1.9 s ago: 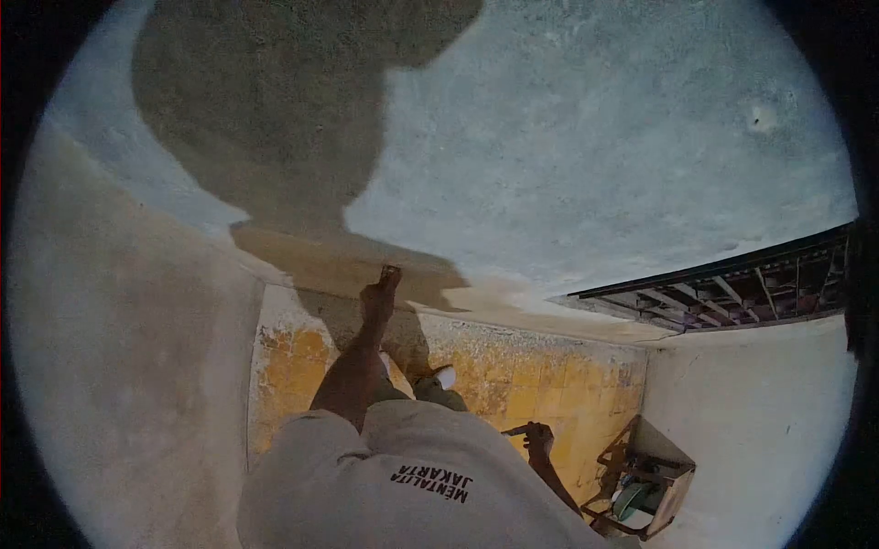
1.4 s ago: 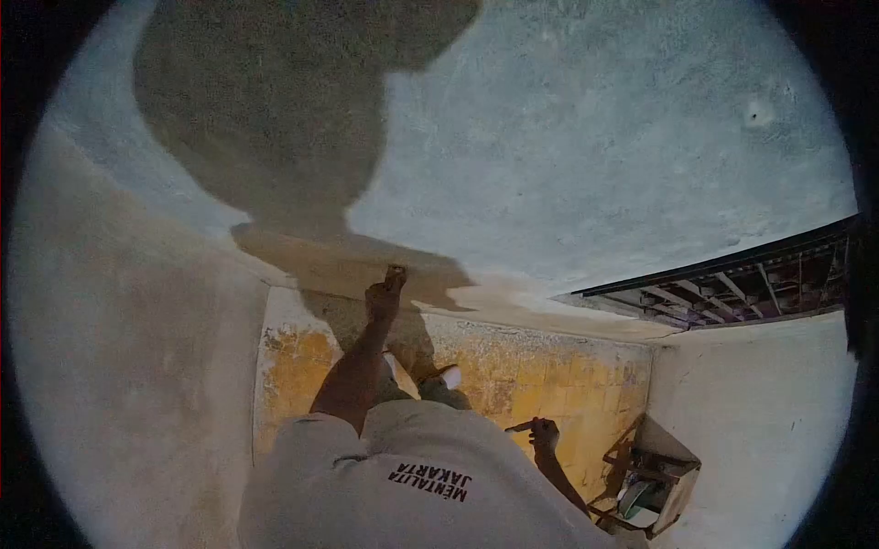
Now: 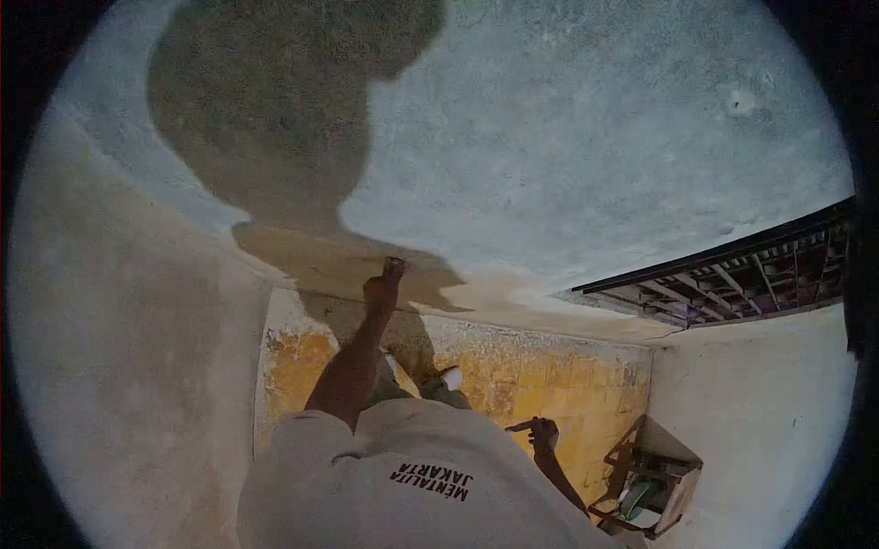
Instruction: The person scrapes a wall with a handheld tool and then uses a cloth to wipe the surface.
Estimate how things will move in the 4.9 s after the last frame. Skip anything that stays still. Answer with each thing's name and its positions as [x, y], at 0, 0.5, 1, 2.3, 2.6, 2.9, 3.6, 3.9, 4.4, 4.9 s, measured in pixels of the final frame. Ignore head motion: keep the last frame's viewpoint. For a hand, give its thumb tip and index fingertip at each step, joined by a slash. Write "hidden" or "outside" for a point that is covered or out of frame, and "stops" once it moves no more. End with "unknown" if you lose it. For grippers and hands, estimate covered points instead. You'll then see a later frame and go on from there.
putty knife with black and yellow handle: [393, 272] [378, 270] [382, 273] [375, 357] [345, 313] [374, 310] [401, 327] [399, 283] stops
small flat brown scraper: [522, 425] [515, 432] [510, 444] hidden hidden [317, 271] [232, 165] [232, 169] stops
left hand: [400, 276]/[390, 268] [384, 277]/[379, 269] [381, 282]/[378, 292] [373, 345]/[386, 355] [338, 296]/[348, 293] [309, 276]/[311, 277] [236, 168]/[232, 168] [239, 172]/[232, 170] [240, 172]/[232, 170] [232, 167]/[227, 170]
right hand: [535, 416]/[537, 418] [527, 424]/[528, 428] [526, 437]/[527, 440] [375, 399]/[396, 379] [334, 351]/[345, 331] [359, 345]/[366, 334] [399, 328]/[398, 339] [396, 287]/[396, 298] stops

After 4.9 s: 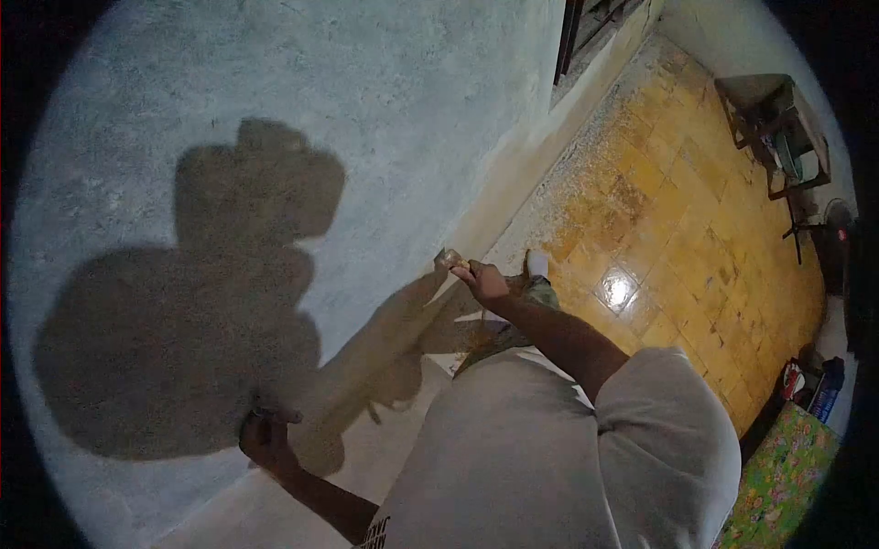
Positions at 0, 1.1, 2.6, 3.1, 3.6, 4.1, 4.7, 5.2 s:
putty knife with black and yellow handle: [456, 265] [470, 278] [448, 260] [444, 258] [458, 249] [450, 263] [474, 273] [473, 271]
right hand: [458, 273]/[466, 272] [464, 283]/[472, 280] [444, 263]/[452, 264] [440, 259]/[443, 261] [455, 257]/[464, 258] [448, 267]/[454, 271] [465, 274]/[482, 280] [467, 272]/[486, 277]

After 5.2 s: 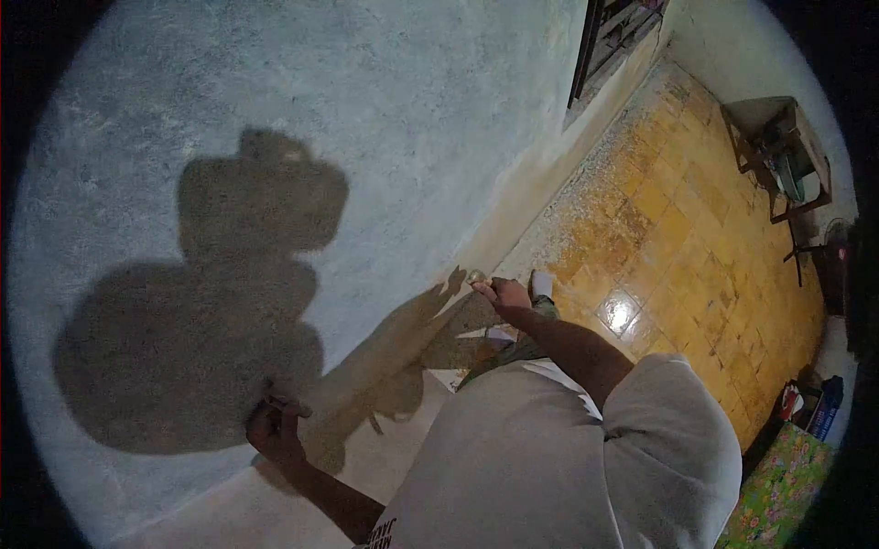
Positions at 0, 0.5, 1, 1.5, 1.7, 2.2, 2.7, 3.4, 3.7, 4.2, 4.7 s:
putty knife with black and yellow handle: [483, 284] [484, 292] [480, 289] [474, 279] [464, 272] [473, 270] [478, 280] [457, 268] [481, 293] [489, 290] [482, 293]
right hand: [478, 285]/[495, 291] [479, 293]/[496, 298] [472, 289]/[487, 294] [463, 279]/[475, 287] [460, 274]/[474, 281] [464, 276]/[482, 283] [472, 284]/[489, 291] [452, 273]/[463, 276] [472, 292]/[487, 298] [480, 288]/[495, 292] [471, 293]/[485, 294]

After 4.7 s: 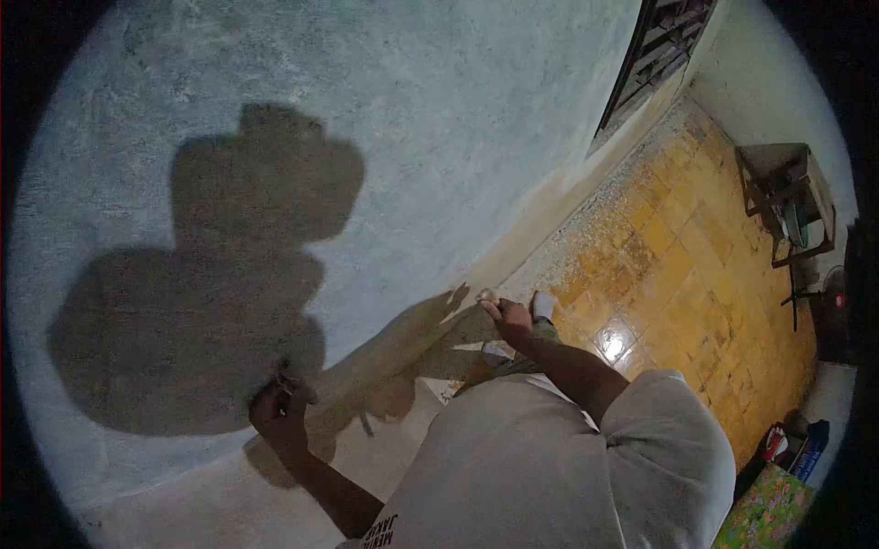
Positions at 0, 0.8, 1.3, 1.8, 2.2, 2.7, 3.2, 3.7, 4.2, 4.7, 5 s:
putty knife with black and yellow handle: [492, 303] [490, 291] [493, 300] [493, 302] [485, 294] [490, 305] [490, 302] [486, 297] [481, 285] [516, 318] [524, 325]
left hand: [300, 387]/[293, 392] [300, 385]/[296, 383] [301, 384]/[294, 382] [305, 386]/[302, 388] [306, 383]/[298, 382] [303, 389]/[294, 396] [306, 386]/[295, 373] [303, 385]/[299, 384] [298, 387]/[295, 391] [302, 384]/[299, 391] [311, 378]/[309, 378]
right hand: [482, 302]/[494, 305] [486, 293]/[497, 300] [487, 299]/[500, 308] [484, 301]/[497, 308] [478, 301]/[493, 302] [480, 301]/[492, 305] [480, 302]/[493, 306] [478, 297]/[493, 306] [475, 290]/[490, 296] [513, 322]/[512, 331] [524, 339]/[524, 353]

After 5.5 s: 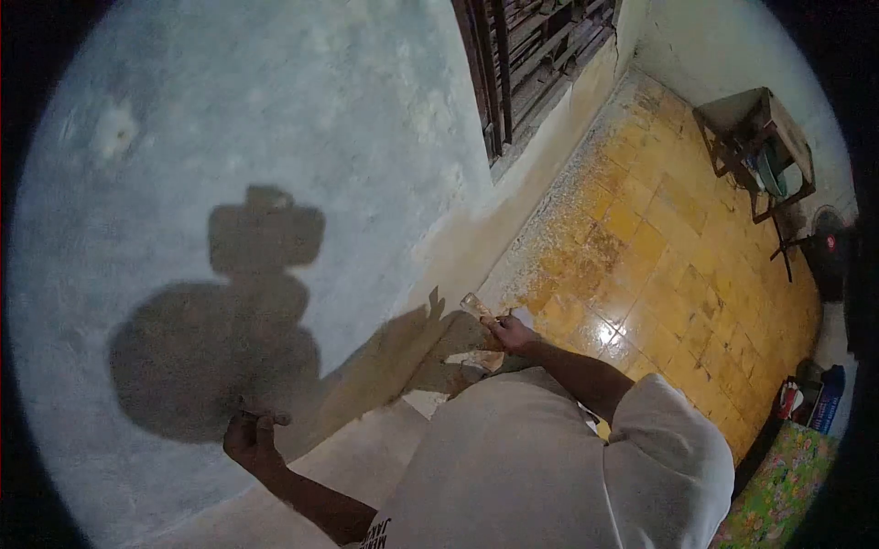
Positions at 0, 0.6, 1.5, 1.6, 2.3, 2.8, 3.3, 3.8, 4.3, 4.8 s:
putty knife with black and yellow handle: [481, 312] [463, 274] [465, 271] [475, 279] [455, 262] [455, 261] [455, 265] [456, 267] [467, 278] [472, 277]
small flat brown scraper: [266, 414] [263, 382] [261, 367] [263, 365] [268, 367] stops
left hand: [259, 411]/[266, 413] [257, 386]/[259, 397] [255, 363]/[260, 378] [257, 358]/[264, 378] [264, 363]/[265, 374] [266, 369]/[266, 369] [264, 371]/[264, 372] [264, 365]/[266, 364] [269, 368]/[268, 368] [266, 370]/[264, 375]
right hand: [487, 325]/[494, 335] [470, 281]/[477, 288] [470, 276]/[480, 287] [477, 285]/[483, 288] [457, 264]/[462, 270] [455, 267]/[464, 278] [461, 268]/[467, 280] [465, 279]/[470, 282] [466, 278]/[478, 288] [464, 276]/[478, 285]

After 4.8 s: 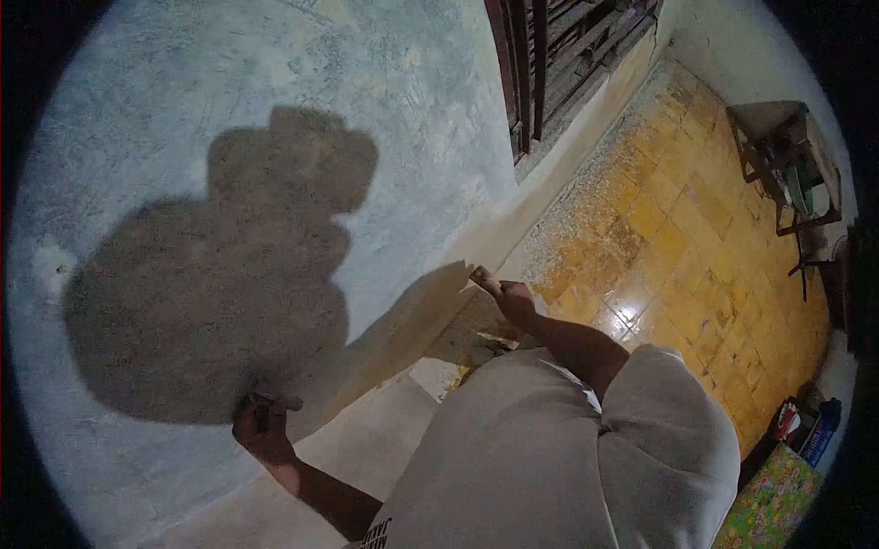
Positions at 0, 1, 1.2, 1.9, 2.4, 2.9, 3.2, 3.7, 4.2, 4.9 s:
putty knife with black and yellow handle: [489, 281] [466, 265] [472, 269] [471, 259] [470, 261] [473, 258] [486, 276] [473, 260] [474, 254] [488, 278]
right hand: [480, 281]/[494, 288] [467, 270]/[470, 274] [474, 281]/[480, 284] [471, 265]/[486, 282] [470, 260]/[482, 283] [471, 256]/[487, 274] [481, 277]/[499, 296] [473, 272]/[485, 277] [470, 256]/[482, 270] [479, 284]/[486, 277]

